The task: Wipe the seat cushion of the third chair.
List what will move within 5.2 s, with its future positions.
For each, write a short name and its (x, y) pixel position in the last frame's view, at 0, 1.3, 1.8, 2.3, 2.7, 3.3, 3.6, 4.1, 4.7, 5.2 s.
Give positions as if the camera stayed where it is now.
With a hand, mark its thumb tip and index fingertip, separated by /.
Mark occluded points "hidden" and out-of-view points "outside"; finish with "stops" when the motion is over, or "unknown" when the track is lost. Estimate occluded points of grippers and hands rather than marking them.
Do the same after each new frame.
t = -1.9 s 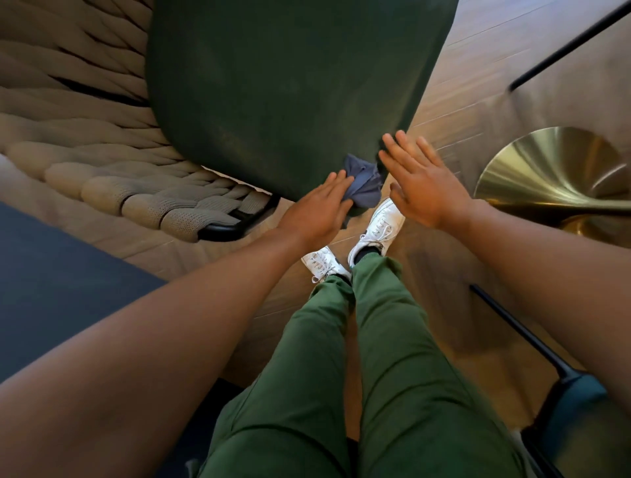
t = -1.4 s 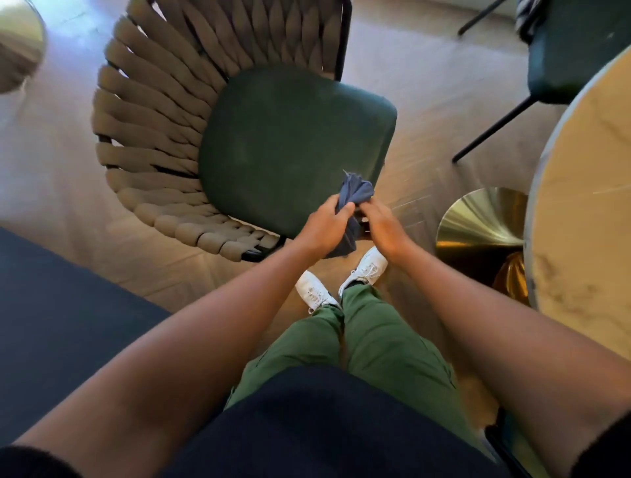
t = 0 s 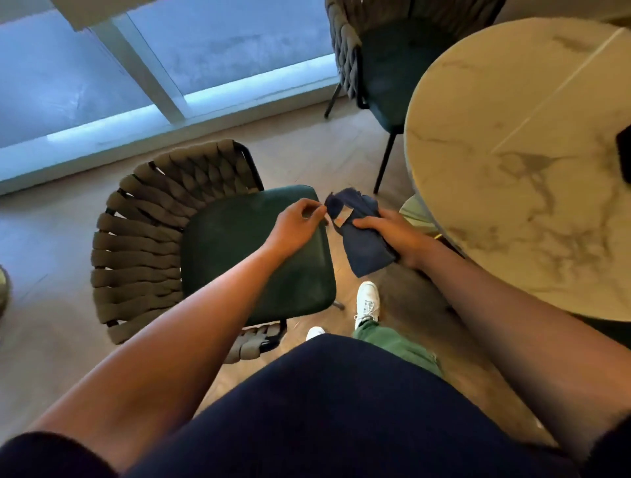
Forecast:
blue cleaning cloth: (360, 230) outside outside outside outside outside outside outside outside outside
left hand: (324, 209)/(323, 208) outside outside outside outside outside outside outside outside outside
right hand: (354, 221)/(351, 216) outside outside outside outside outside outside outside outside outside

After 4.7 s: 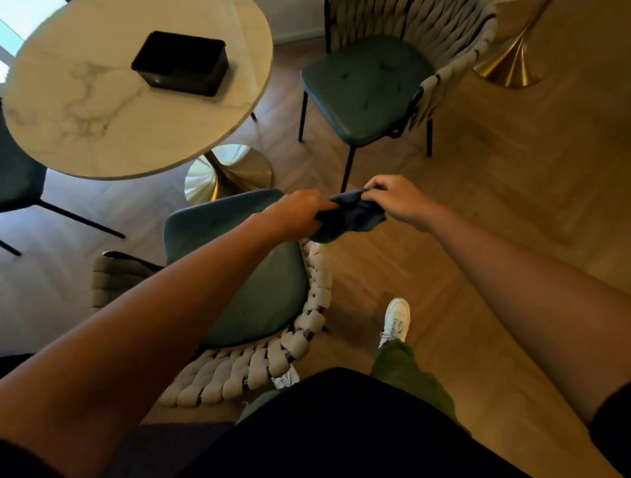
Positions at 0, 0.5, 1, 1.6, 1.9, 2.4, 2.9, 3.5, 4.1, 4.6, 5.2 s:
blue cleaning cloth: (348, 215) (414, 156) (427, 120) (393, 71) (392, 44) (380, 51) (354, 67) (347, 78) (342, 69) (351, 80) (358, 43)
left hand: (323, 218)/(333, 208) (399, 157)/(400, 159) (413, 102)/(401, 116) (379, 34)/(367, 42) (370, 18)/(365, 27) (357, 56)/(348, 61) (341, 78)/(326, 74) (339, 87)/(325, 77) (338, 84)/(325, 77) (335, 86)/(325, 76) (348, 62)/(336, 54)
right hand: (364, 193)/(363, 198) (412, 180)/(412, 152) (439, 100)/(427, 99) (381, 55)/(386, 51) (387, 46)/(385, 40) (378, 43)/(375, 50) (348, 72)/(350, 55) (354, 77)/(343, 72) (339, 68)/(336, 57) (355, 75)/(347, 82) (358, 33)/(358, 29)

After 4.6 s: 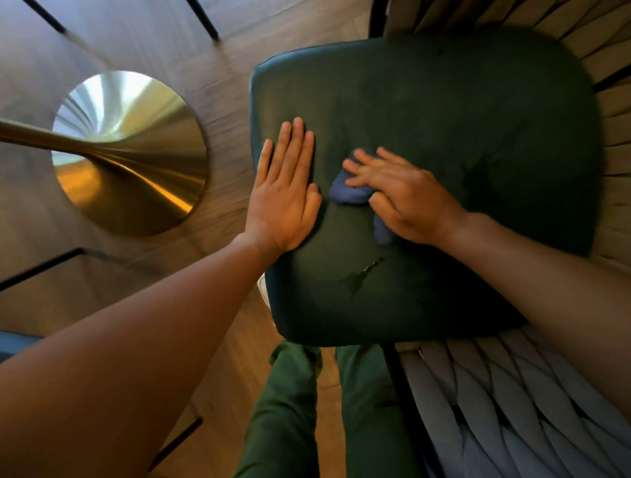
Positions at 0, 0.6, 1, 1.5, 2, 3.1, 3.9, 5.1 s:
blue cleaning cloth: (361, 190) (453, 66) (417, 80) (452, 177) (504, 173) (502, 144) (435, 219) (377, 311)
left hand: (313, 182)/(304, 134) (390, 116)/(376, 60) (387, 116)/(375, 61) (389, 112)/(381, 56) (453, 165)/(457, 114) (436, 143)/(439, 89) (431, 146)/(433, 90) (320, 269)/(308, 224)
right hand: (374, 191)/(352, 180) (470, 38)/(488, 6) (425, 101)/(426, 58) (476, 156)/(445, 147) (499, 177)/(542, 152) (494, 151)/(533, 95) (449, 221)/(431, 187) (389, 304)/(360, 294)

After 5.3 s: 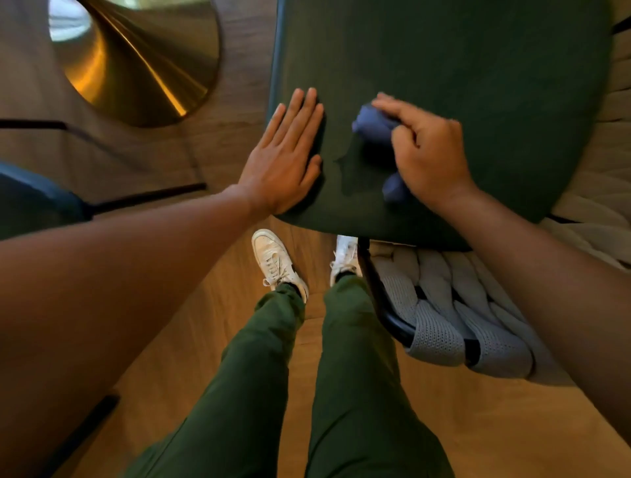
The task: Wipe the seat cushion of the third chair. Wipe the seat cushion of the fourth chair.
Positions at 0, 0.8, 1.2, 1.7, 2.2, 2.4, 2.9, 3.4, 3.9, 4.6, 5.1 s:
blue cleaning cloth: (383, 140) (342, 177) (387, 217) (470, 150) (437, 205) (467, 219) (547, 109) (487, 166) (505, 232) hidden hidden
left hand: (321, 155)/(316, 103) (315, 185)/(303, 139) (340, 190)/(333, 138) (415, 180)/(417, 131) (413, 178)/(421, 131) (422, 177)/(428, 125) (469, 158)/(475, 110) (462, 160)/(473, 111) (406, 208)/(445, 152) unknown
right hand: (400, 129)/(381, 100) (372, 187)/(343, 173) (415, 206)/(386, 207) (466, 176)/(493, 130) (471, 219)/(440, 198) (495, 212)/(470, 198) (521, 159)/(542, 117) (496, 200)/(487, 172) (532, 219)/(487, 211) unknown

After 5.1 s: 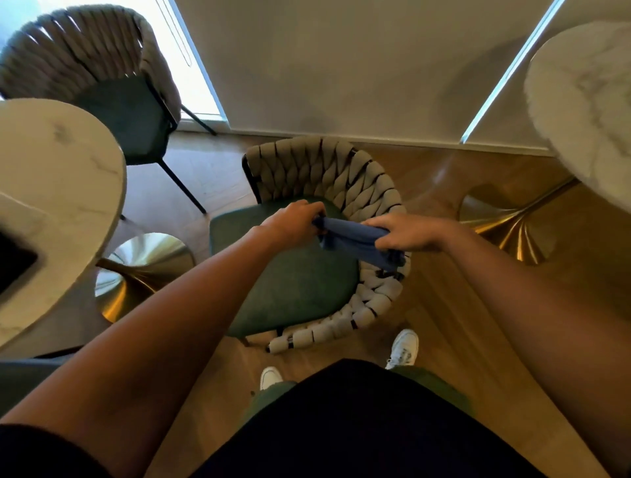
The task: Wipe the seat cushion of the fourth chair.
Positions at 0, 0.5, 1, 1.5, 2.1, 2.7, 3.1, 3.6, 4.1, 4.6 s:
blue cleaning cloth: (359, 242) (379, 224) (341, 189) (325, 155) (348, 111) (303, 39) (273, 19) (176, 12) (126, 27) (86, 56)
left hand: (322, 230)/(324, 216) (338, 208)/(340, 199) (305, 178)/(301, 169) (310, 171)/(304, 170) (328, 99)/(322, 122) (277, 26)/(272, 38) (245, 10)/(242, 18) (150, 2)/(147, 6) (88, 21)/(90, 33) (77, 75)/(76, 85)
right hand: (378, 248)/(356, 238) (365, 219)/(361, 227) (335, 188)/(337, 208) (327, 145)/(320, 152) (356, 103)/(345, 110) (309, 37)/(298, 32) (285, 14)/(274, 15) (181, 16)/(180, 10) (114, 18)/(120, 30) (78, 55)/(96, 67)

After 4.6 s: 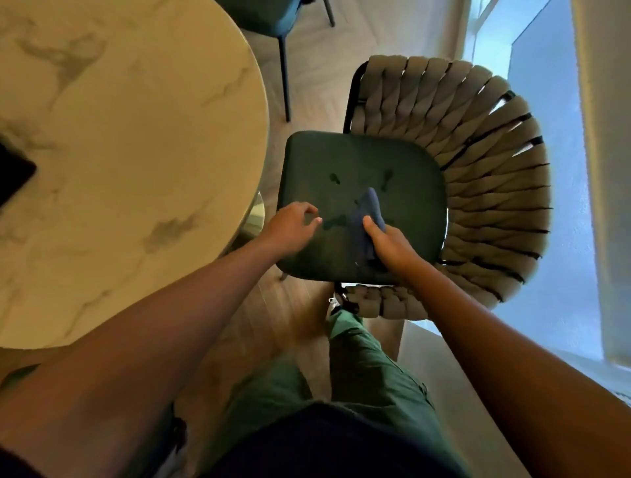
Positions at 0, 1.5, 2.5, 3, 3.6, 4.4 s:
blue cleaning cloth: (372, 223) (337, 204) (382, 172) (380, 203) (363, 167) (350, 212)
left hand: (321, 218)/(317, 209) (313, 190)/(307, 168) (364, 176)/(359, 154) (362, 175)/(360, 153) (335, 187)/(326, 164) (321, 207)/(315, 186)
right hand: (364, 216)/(357, 236) (344, 200)/(333, 200) (388, 187)/(388, 167) (392, 196)/(378, 196) (367, 177)/(373, 157) (361, 210)/(352, 195)

